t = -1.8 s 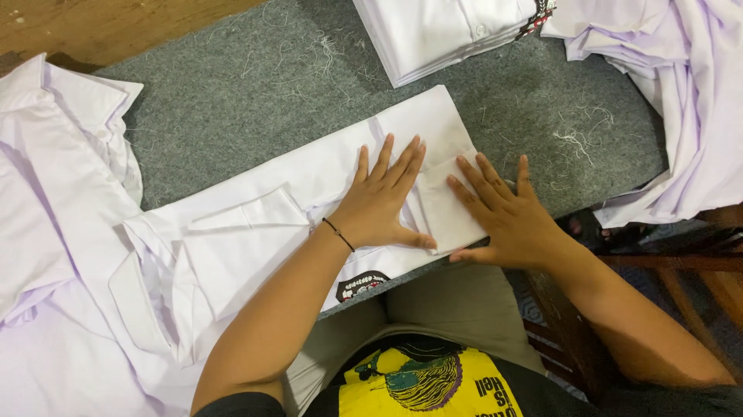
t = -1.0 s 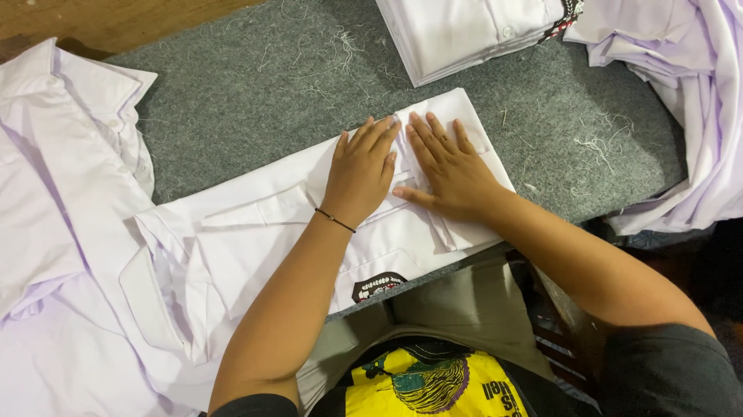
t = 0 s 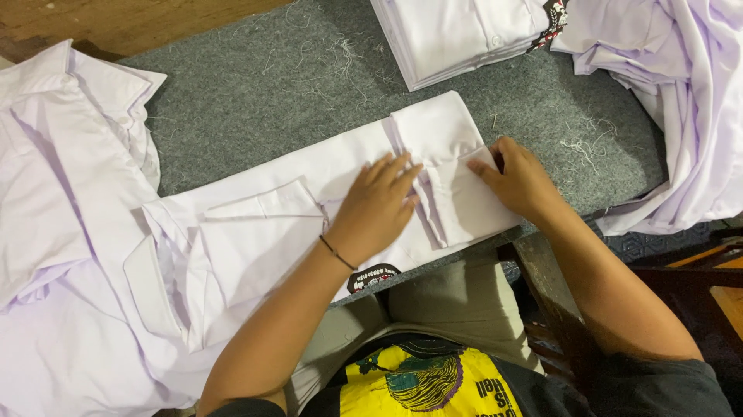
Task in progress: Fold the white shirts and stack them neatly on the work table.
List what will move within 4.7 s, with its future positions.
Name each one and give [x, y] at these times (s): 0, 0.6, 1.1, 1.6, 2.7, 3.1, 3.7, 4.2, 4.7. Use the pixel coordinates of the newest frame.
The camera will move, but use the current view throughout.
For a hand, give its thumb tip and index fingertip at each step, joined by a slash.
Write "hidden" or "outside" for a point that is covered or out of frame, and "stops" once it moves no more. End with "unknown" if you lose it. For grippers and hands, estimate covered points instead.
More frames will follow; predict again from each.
white collared shirt with flag patch: [331, 220] [412, 188] [355, 207] [328, 213] [322, 215] [330, 215] [334, 214] [334, 216] [344, 216]
left hand: [414, 202]/[419, 168] [478, 239]/[484, 197] [417, 176]/[447, 158] [311, 214]/[313, 193] [287, 248]/[262, 209] [291, 249]/[273, 211] [316, 266]/[306, 224] [314, 263]/[304, 224] [353, 213]/[324, 157]
right hand: [471, 167]/[490, 164] [571, 124]/[591, 120] [448, 176]/[451, 186] [303, 311]/[281, 287] [393, 256]/[365, 248] [430, 259]/[417, 263] [440, 255]/[426, 249] [464, 232]/[455, 204] [369, 88]/[359, 102]

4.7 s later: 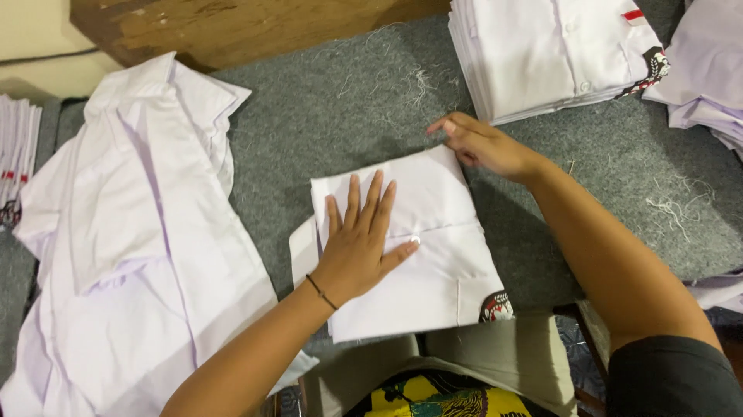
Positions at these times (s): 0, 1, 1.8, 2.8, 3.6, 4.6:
white collared shirt with flag patch: [404, 246] [399, 231] [399, 226] [394, 237] [397, 246] [389, 252]
left hand: [415, 246]/[392, 185] [483, 312]/[500, 239] [483, 309]/[503, 253] [483, 312]/[501, 252] [329, 203]/[320, 187] [324, 197]/[322, 187]
right hand: [448, 122]/[433, 133] [455, 160]/[445, 153] [461, 144]/[443, 142] [474, 108]/[437, 133] [411, 177]/[407, 152] [335, 258]/[320, 229]

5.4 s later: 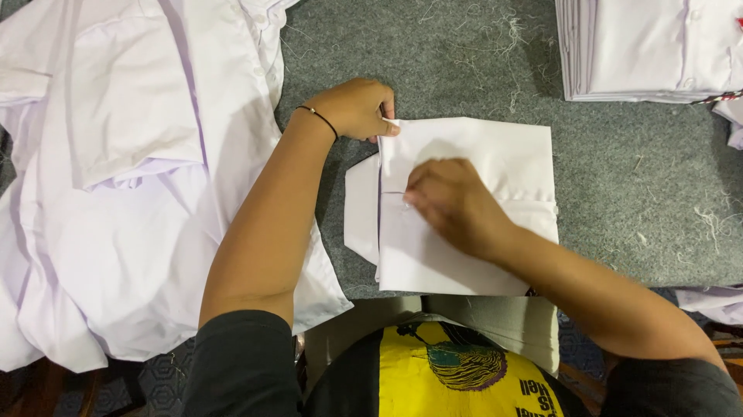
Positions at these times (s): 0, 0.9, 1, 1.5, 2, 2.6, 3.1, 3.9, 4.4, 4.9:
white collared shirt with flag patch: [460, 208] [465, 207] [464, 206] [464, 206] [472, 205] [636, 174] [465, 166] [465, 160] [469, 150] [464, 158]
left hand: [391, 133]/[387, 121] [418, 135]/[399, 122] [414, 133]/[398, 120] [419, 128]/[399, 120] [419, 130]/[431, 106] [470, 80]/[510, 73] [386, 97]/[372, 109] [392, 88]/[391, 79] [388, 73]/[386, 73] [390, 72]/[385, 79]
right hand: [406, 197]/[415, 203] [448, 238]/[423, 200] [464, 203]/[442, 168] [503, 142]/[517, 109] [411, 294]/[409, 242] [646, 237]/[699, 223] [522, 115]/[533, 97] [520, 71]/[520, 74] [539, 72]/[532, 72] [513, 75]/[508, 77]

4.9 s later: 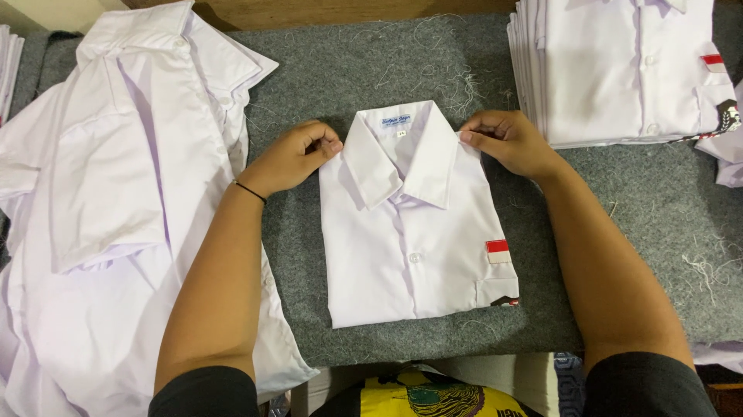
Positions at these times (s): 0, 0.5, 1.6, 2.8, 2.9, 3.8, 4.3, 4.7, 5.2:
left hand: [339, 144]/[337, 149] [341, 151]/[335, 149] [489, 343]/[519, 276] [349, 122]/[354, 123] [335, 127]/[336, 120] [325, 132]/[324, 141] [402, 189]/[406, 149] [420, 197]/[428, 148] [417, 212]/[428, 165]
right hand: [463, 136]/[458, 138] [474, 148]/[461, 115] [462, 136]/[462, 111] [418, 216]/[410, 205] [392, 274]/[376, 262] [396, 292]/[371, 271] [429, 178]/[425, 155] [431, 170]/[427, 140] [427, 167]/[416, 131]

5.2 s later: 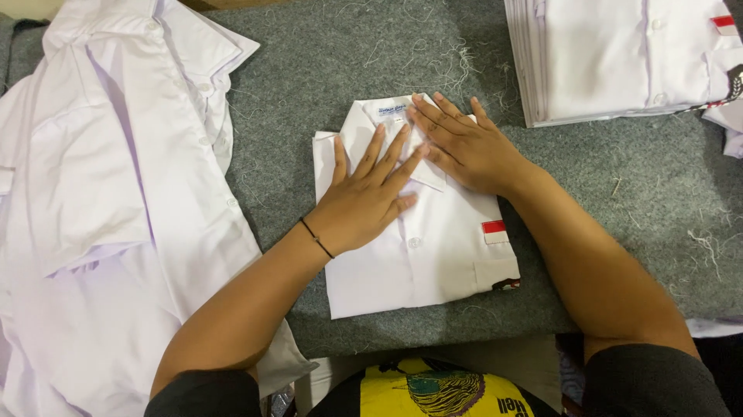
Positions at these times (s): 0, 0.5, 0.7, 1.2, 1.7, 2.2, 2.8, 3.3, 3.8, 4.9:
left hand: [413, 197]/[423, 147] [428, 223]/[429, 167] [429, 221]/[429, 164] [430, 219]/[424, 162] [368, 151]/[361, 108] [351, 114]/[361, 86] [358, 125]/[356, 93] [367, 136]/[356, 96] [335, 120]/[318, 89] [334, 283]/[311, 237]
right hand: [422, 149]/[409, 112] [437, 147]/[420, 107] [449, 127]/[443, 88] [433, 133]/[431, 93] [397, 204]/[379, 157] [393, 233]/[377, 185] [381, 329]/[342, 276] [392, 248]/[363, 213] [413, 179]/[407, 124] [491, 279]/[475, 245]

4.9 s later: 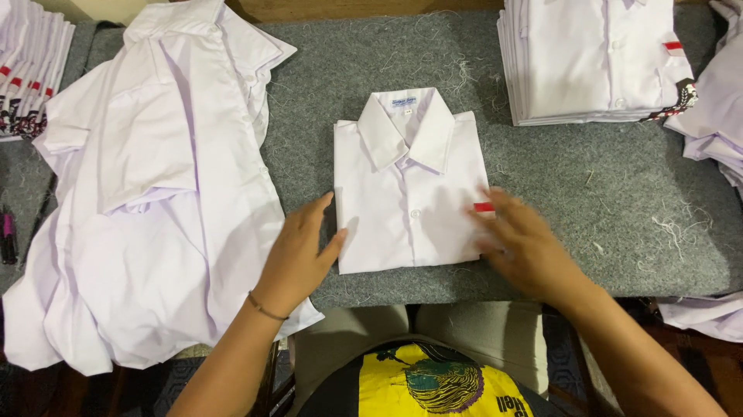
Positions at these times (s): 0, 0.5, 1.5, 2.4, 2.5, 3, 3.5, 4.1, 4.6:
white collared shirt with flag patch: [410, 188] [413, 188] [438, 165] [617, 31] [614, 33] [616, 35] [625, 31] stops
left hand: [346, 231]/[329, 195] [348, 208]/[319, 179] [361, 156]/[359, 144] [542, 7]/outside [539, 11]/outside [539, 22]/[526, 1] [562, 81]/[552, 47] [574, 52]/[565, 20] [604, 17]/outside
right hand: [478, 241]/[466, 210] [500, 202]/[508, 172] [516, 153]/[504, 146] [716, 1]/[707, 7] [708, 7]/[699, 14] [703, 17]/[710, 4] [579, 11]/outside [600, 23]/outside [583, 76]/[613, 19]

